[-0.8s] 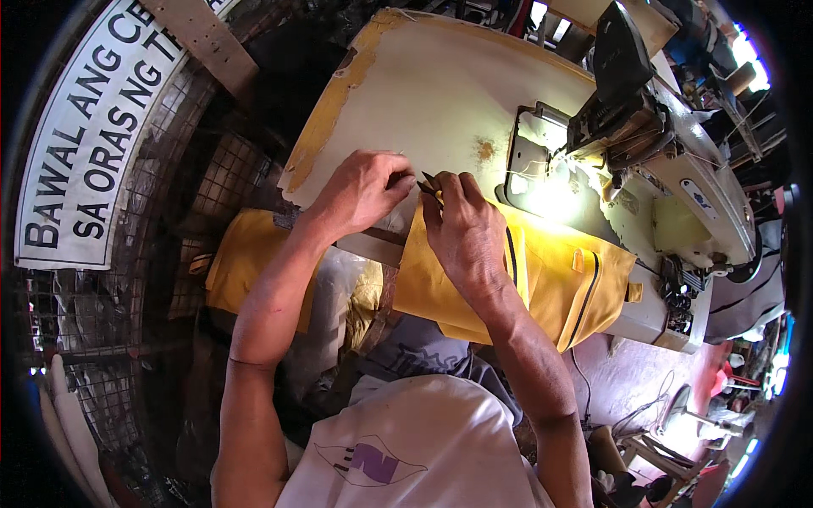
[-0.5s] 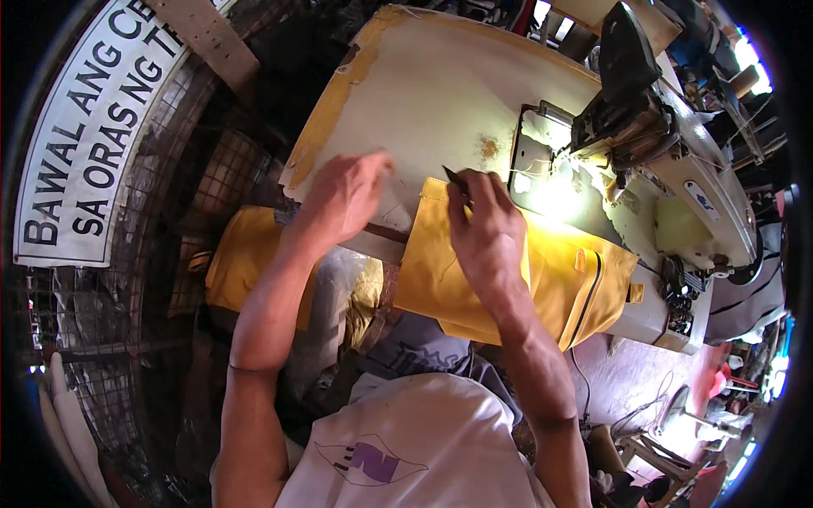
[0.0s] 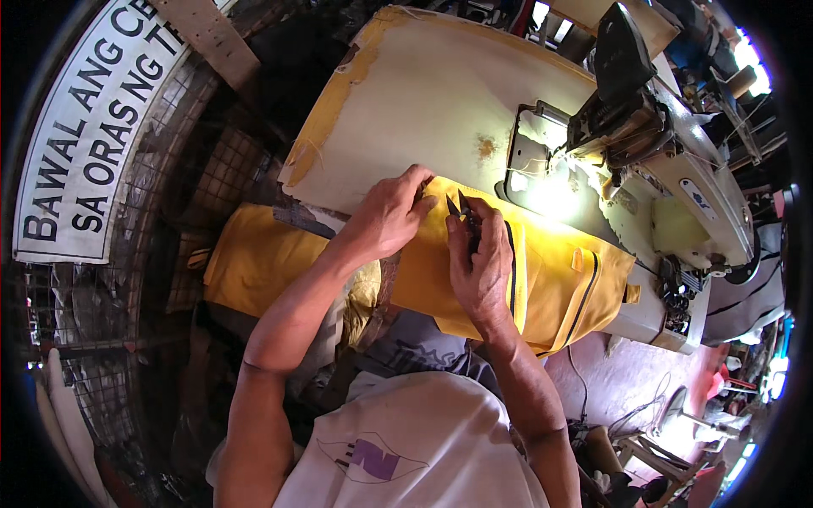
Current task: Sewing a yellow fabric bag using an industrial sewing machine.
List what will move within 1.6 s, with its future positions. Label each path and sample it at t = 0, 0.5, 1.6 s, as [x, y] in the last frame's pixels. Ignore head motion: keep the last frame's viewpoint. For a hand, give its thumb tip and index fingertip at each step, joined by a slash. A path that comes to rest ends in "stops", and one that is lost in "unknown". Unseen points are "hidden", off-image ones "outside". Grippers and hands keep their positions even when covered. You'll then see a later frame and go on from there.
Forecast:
small black thread snips: [464, 215] [430, 200] [649, 292]
left hand: [439, 193]/[429, 191] [413, 198]/[410, 197] [532, 236]/[546, 217]
right hand: [452, 222]/[468, 200] [428, 213]/[441, 197] [634, 309]/[650, 296]

